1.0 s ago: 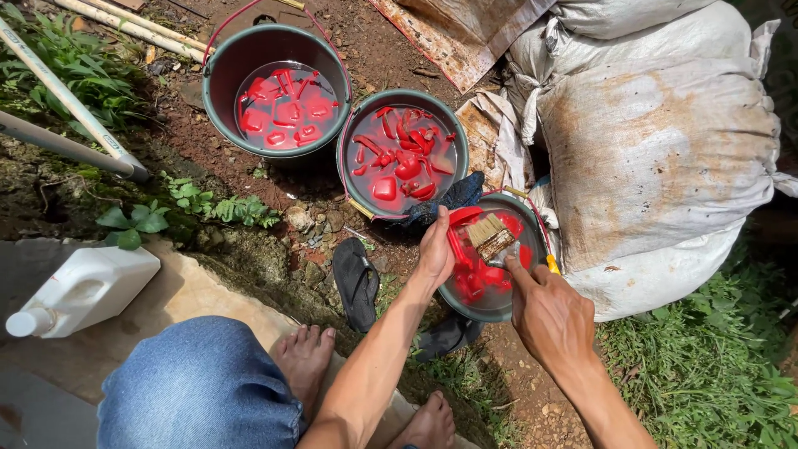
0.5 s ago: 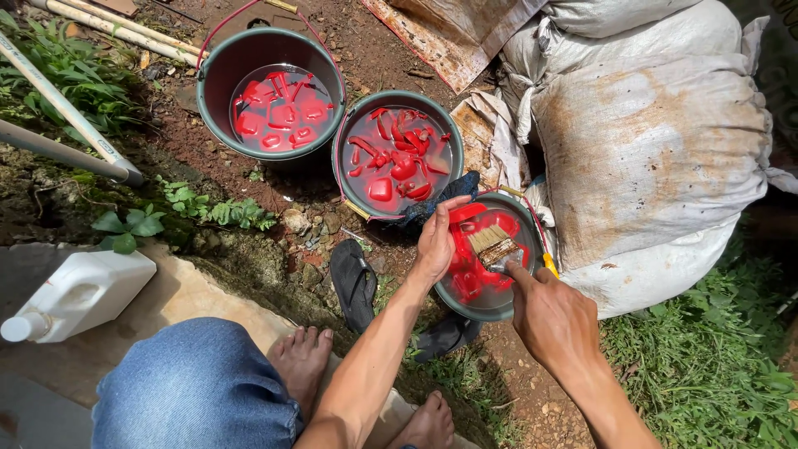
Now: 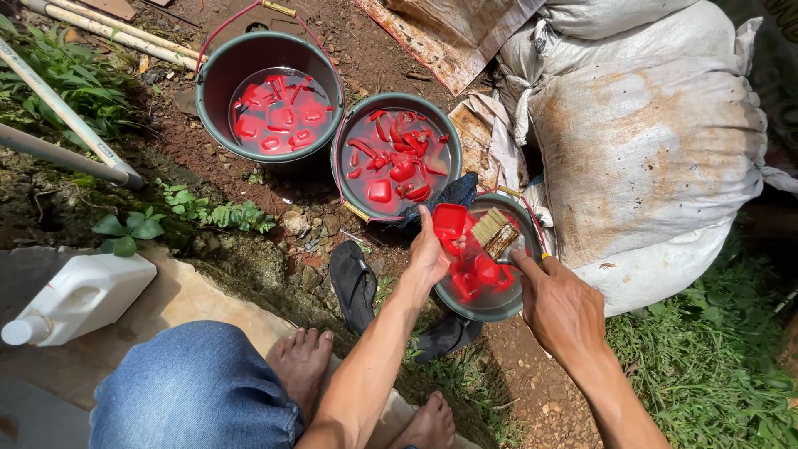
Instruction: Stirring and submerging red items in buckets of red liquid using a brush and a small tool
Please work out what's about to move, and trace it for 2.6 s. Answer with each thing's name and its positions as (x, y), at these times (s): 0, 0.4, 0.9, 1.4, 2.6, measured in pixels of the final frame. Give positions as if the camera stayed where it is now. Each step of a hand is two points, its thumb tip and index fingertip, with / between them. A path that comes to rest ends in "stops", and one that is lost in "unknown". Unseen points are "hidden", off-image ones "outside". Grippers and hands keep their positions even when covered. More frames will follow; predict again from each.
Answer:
red plastic piece: (451, 227) (466, 234) (467, 236) (467, 237) (464, 243)
left hand: (419, 206)/(451, 222) (444, 209)/(463, 232) (447, 213)/(466, 235) (456, 215)/(468, 239) (451, 223)/(472, 221)
right hand: (532, 275)/(516, 258) (535, 278)/(512, 261) (538, 261)/(510, 244) (539, 269)/(513, 262) (537, 268)/(514, 236)

